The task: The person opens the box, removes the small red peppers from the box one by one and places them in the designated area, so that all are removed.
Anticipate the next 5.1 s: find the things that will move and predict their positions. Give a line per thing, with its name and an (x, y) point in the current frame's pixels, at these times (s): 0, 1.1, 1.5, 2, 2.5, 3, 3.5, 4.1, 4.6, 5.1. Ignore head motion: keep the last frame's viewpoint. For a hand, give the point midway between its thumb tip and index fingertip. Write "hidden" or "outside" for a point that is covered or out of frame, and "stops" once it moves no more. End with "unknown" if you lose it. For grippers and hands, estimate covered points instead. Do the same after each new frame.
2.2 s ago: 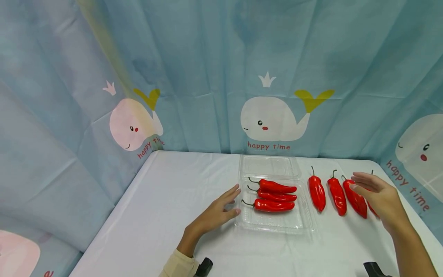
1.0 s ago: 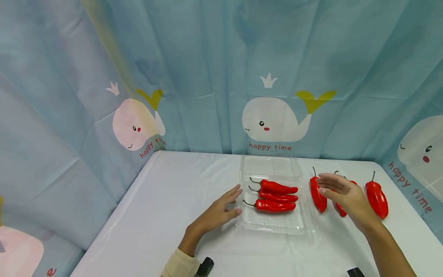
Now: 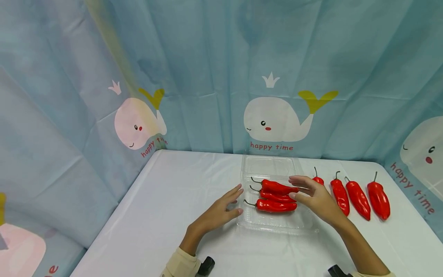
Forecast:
red pepper: (278, 187) (277, 187) (276, 191) (276, 193) (275, 194) (275, 197) (275, 195) (280, 194) (288, 195) (297, 199)
red pepper: (276, 205) (276, 205) (275, 213) (276, 216) (276, 220) stops
red pepper: (277, 196) (277, 196) (275, 201) (275, 203) (275, 208) stops
right hand: (287, 187) (275, 187) (273, 190) (270, 193) (269, 196) (269, 198) (270, 194) (274, 188) (281, 186) (292, 188)

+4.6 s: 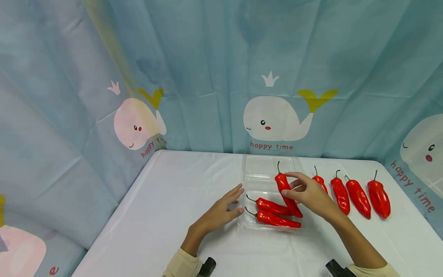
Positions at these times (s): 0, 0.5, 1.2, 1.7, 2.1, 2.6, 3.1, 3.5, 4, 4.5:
red pepper: (288, 195) (297, 198) (316, 207) (326, 215) (330, 223) (333, 231) (333, 236) (333, 236) (333, 236) (334, 242)
right hand: (281, 185) (292, 187) (312, 193) (324, 199) (328, 208) (329, 216) (329, 221) (328, 224) (327, 224) (331, 215)

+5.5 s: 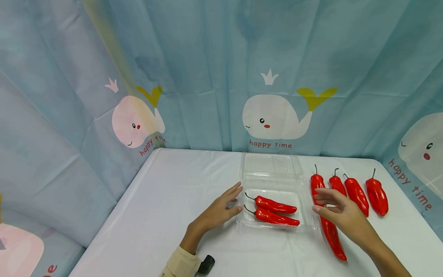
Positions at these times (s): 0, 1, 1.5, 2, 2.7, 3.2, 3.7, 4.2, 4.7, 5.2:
red pepper: (276, 218) (276, 218) (276, 218) (276, 218) (273, 217) (273, 217) (273, 217) (274, 216) (274, 211) (275, 205)
right hand: (312, 201) (284, 208) (276, 213) (270, 212) (266, 213) (266, 214) (266, 214) (266, 214) (267, 211) (271, 204)

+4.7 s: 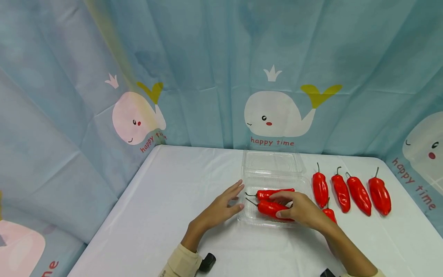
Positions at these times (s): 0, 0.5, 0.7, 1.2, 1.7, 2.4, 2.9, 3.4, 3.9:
red pepper: (276, 210) (277, 204) (280, 205) (289, 208) (301, 210) (325, 216) (339, 221) (347, 229) (352, 233)
right hand: (268, 209) (273, 203) (275, 203) (284, 200) (295, 199) (322, 201) (336, 208) (342, 216) (348, 223)

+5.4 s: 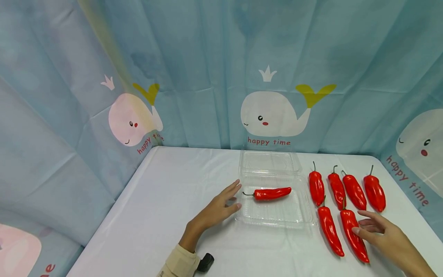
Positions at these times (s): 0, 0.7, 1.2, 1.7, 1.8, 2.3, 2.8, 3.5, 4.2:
right hand: (355, 226) (346, 204) (331, 196) (313, 193) (310, 193) (295, 192) (286, 192) (275, 192) (268, 198)

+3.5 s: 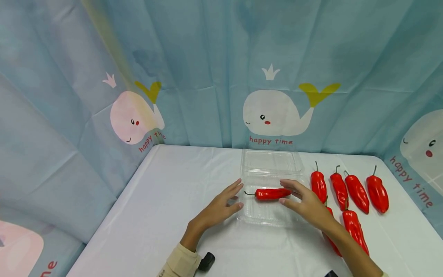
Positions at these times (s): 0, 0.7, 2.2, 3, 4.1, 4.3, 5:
red pepper: (273, 194) (273, 194) (270, 207) (279, 199) (307, 200) (313, 201) (337, 209)
right hand: (277, 192) (269, 197) (263, 205) (275, 192) (306, 191) (312, 192) (337, 199)

